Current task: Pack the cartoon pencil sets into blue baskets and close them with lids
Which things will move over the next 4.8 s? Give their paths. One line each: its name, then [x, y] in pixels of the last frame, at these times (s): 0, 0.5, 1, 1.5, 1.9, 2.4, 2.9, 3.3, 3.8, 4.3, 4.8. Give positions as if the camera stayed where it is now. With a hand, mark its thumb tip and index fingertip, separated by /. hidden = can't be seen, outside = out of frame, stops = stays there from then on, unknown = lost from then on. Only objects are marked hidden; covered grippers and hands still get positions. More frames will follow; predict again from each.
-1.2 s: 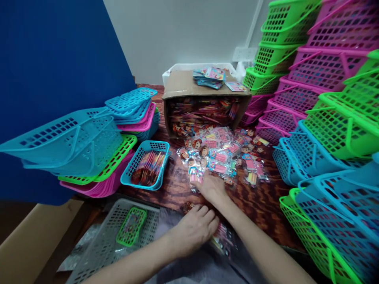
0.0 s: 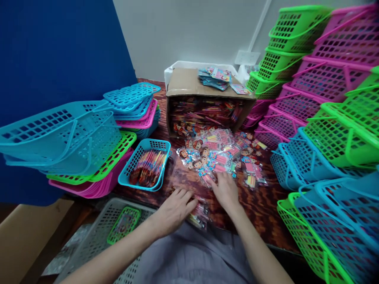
stack of cartoon pencil sets: [194, 210] [195, 209] [193, 209] [194, 210] [194, 210] [194, 210] [195, 209] [195, 210] [199, 212] [202, 204] [202, 205]
cartoon pencil set packet: hidden hidden hidden hidden [206, 169] [201, 187] [202, 188] [199, 188] hidden hidden hidden
left hand: [188, 209]/[197, 203] [187, 209]/[196, 200] [188, 210]/[196, 200] [188, 211]/[196, 200] [188, 212]/[196, 200] [187, 212]/[196, 200] [188, 210]/[197, 199] [189, 210]/[198, 199] [192, 211]/[207, 200] [199, 206]/[202, 196] [198, 212]/[203, 194]
right hand: [208, 181]/[210, 179] [221, 174]/[218, 170] [216, 175]/[216, 169] [219, 162]/[215, 160] [213, 174]/[210, 173] [213, 193]/[210, 167] [217, 195]/[210, 183] [209, 195]/[202, 181] [209, 197]/[198, 191] [211, 154]/[209, 149] [207, 150]/[202, 144]

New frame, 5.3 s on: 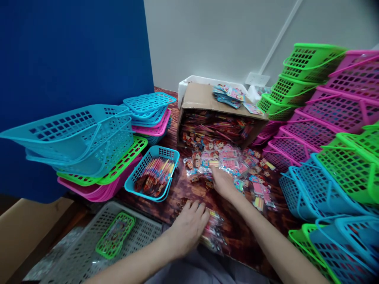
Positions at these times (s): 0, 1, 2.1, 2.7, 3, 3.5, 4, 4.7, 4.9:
stack of cartoon pencil sets: [208, 226] [203, 225] [202, 219] [203, 217] [203, 218] [203, 222] [203, 217] stops
cartoon pencil set packet: hidden hidden hidden hidden [220, 164] [203, 196] [204, 203] hidden hidden
left hand: [203, 232]/[209, 212] [198, 230]/[207, 212] [198, 237]/[205, 208] [198, 234]/[205, 208] [199, 233]/[205, 208] [196, 235]/[207, 209] [195, 235]/[208, 212] [199, 234]/[208, 205] [198, 233]/[207, 205]
right hand: [217, 177]/[210, 173] [209, 209]/[204, 210] [205, 158]/[200, 156] [224, 163]/[219, 160] [225, 166]/[219, 164] [212, 206]/[202, 198] [220, 191]/[216, 187] [229, 172]/[226, 171] [230, 171]/[226, 170]

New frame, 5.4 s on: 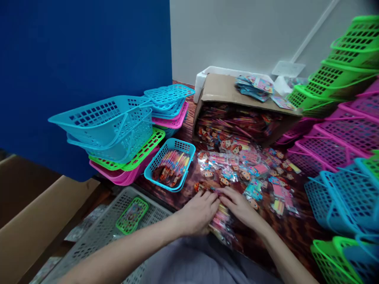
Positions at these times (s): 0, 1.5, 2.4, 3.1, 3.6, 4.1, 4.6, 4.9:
small blue plastic basket: [171, 164] [171, 164] hidden [179, 167] [178, 173] [180, 172] [180, 172] [176, 173]
stack of cartoon pencil sets: [217, 215] [214, 205] [168, 164] [178, 166] [180, 169] [178, 171] [179, 169] [180, 167]
left hand: [211, 226]/[220, 203] [206, 202]/[205, 193] [175, 170]/[165, 146] [182, 172]/[173, 153] [188, 167]/[176, 159] [173, 171]/[173, 161] [169, 172]/[170, 169] [178, 162]/[180, 152]
right hand: [221, 197]/[213, 192] [207, 207]/[214, 187] [168, 172]/[165, 157] [178, 194]/[180, 195] [199, 188]/[192, 192] [189, 179]/[185, 169] [181, 182]/[173, 176] [179, 183]/[174, 181]

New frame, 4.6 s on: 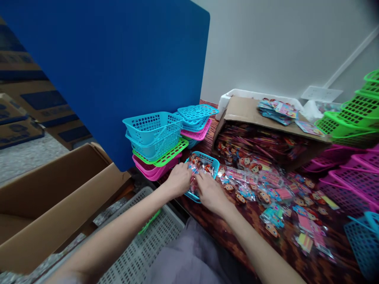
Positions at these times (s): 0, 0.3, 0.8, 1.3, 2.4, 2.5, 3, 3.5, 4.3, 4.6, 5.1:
small blue plastic basket: [200, 177] [197, 177] [200, 178] [196, 175] [197, 168] stops
stack of cartoon pencil sets: hidden hidden hidden hidden [238, 239] [238, 241] [232, 236] [218, 222] [220, 225] [220, 225] [226, 228]
cartoon pencil set packet: hidden hidden hidden hidden hidden hidden [233, 190] [235, 187] [234, 186] [226, 213] hidden
left hand: [190, 175]/[190, 174] [198, 169]/[201, 160] [199, 171]/[203, 162] [206, 181]/[206, 167] [223, 227]/[237, 217] [223, 230]/[241, 220] [226, 232]/[228, 237] [212, 218]/[214, 221] [220, 223]/[216, 227] [216, 223]/[216, 227] [217, 225]/[221, 224]
right hand: [199, 186]/[193, 180] [198, 187]/[193, 185] [205, 185]/[204, 167] [236, 165]/[228, 161] [269, 263]/[263, 246] [271, 268]/[262, 257] [253, 223]/[239, 219] [237, 199]/[238, 200] [237, 199]/[228, 190] [238, 230]/[230, 220] [247, 256]/[232, 227]

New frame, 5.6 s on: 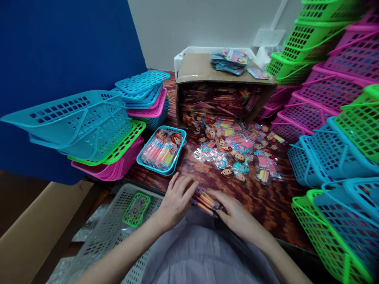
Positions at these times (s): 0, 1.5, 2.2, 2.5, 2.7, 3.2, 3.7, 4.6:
left hand: [189, 196]/[199, 184] [198, 198]/[198, 200] [197, 198]/[197, 199] [195, 197]/[198, 198] [194, 198]/[200, 197] [196, 197]/[199, 196] [198, 192]/[201, 192] [197, 196]/[203, 193]
right hand: [219, 210]/[203, 192] [219, 186]/[212, 182] [231, 148]/[230, 143] [233, 148]/[232, 148] [226, 147]/[226, 143] [226, 140]/[226, 140] [216, 165]/[209, 163] [251, 167]/[250, 169]

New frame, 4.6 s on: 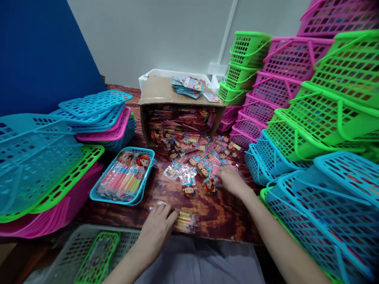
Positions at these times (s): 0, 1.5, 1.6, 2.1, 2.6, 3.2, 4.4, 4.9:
stack of cartoon pencil sets: [178, 219] [189, 227] [188, 228] [187, 226] [190, 227] [187, 228] [119, 177] [127, 178]
cartoon pencil set packet: hidden hidden hidden [211, 178] [191, 196] hidden hidden hidden
left hand: [171, 221]/[178, 215] [174, 230]/[194, 212] [181, 229]/[193, 219] [181, 228]/[189, 218] [183, 227]/[190, 221] [181, 222]/[196, 200] [126, 167]/[123, 165] [117, 169]/[123, 168]
right hand: [220, 177]/[219, 179] [221, 176]/[217, 171] [217, 169]/[212, 162] [216, 177]/[216, 173] [200, 199]/[201, 200] unknown

